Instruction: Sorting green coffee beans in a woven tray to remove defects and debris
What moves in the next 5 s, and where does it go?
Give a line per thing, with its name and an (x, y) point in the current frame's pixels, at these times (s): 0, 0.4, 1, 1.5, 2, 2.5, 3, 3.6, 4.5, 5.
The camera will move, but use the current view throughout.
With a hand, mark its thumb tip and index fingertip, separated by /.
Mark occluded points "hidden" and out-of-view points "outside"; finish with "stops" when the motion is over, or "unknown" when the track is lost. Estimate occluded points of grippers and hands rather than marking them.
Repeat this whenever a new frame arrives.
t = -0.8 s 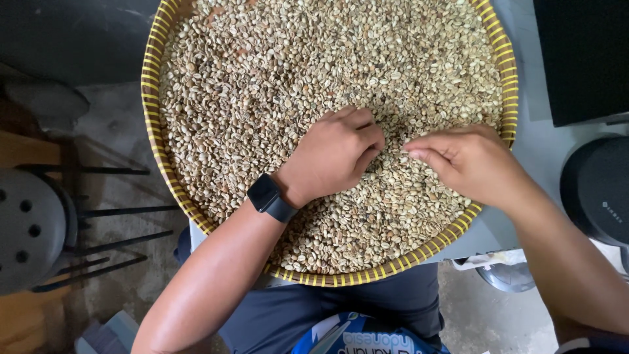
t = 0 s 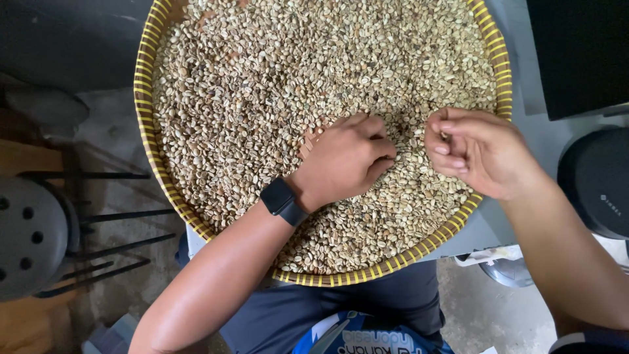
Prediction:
small bunch of defective coffee beans: (447, 139) (443, 142) (439, 146) (435, 149) hidden hidden hidden (475, 135) (466, 140) (461, 142)
left hand: (392, 161)/(387, 163) (390, 150)/(385, 156) (382, 142)/(386, 145) (428, 152)/(423, 144) (396, 85)/(408, 80) (388, 128)/(392, 129) (392, 153)/(391, 151) (406, 156)/(394, 165) (431, 131)/(427, 121) (400, 108)/(404, 112)
right hand: (442, 129)/(440, 140) (469, 145)/(460, 151) (431, 144)/(427, 138) (427, 116)/(426, 143) (436, 139)/(424, 135) (422, 152)/(419, 147) (421, 155)/(416, 149) (470, 124)/(463, 125) (436, 131)/(435, 143) (453, 126)/(436, 131)

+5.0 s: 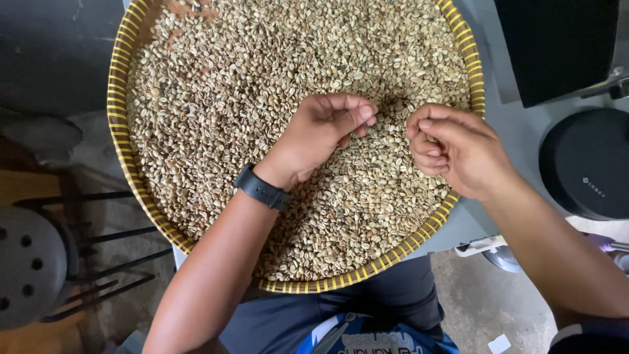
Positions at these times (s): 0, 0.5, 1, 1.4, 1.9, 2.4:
small bunch of defective coffee beans: (432, 140) (432, 136) (416, 140) hidden hidden hidden
left hand: (367, 111)/(373, 115) (366, 115)/(377, 108) (400, 130)/(397, 114) (366, 155)/(364, 152) (364, 161)/(359, 162) (363, 146)/(364, 160)
right hand: (423, 124)/(407, 130) (426, 118)/(412, 132) (406, 112)/(410, 140) (398, 134)/(385, 145) (394, 153)/(388, 149) (475, 31)/(464, 35)

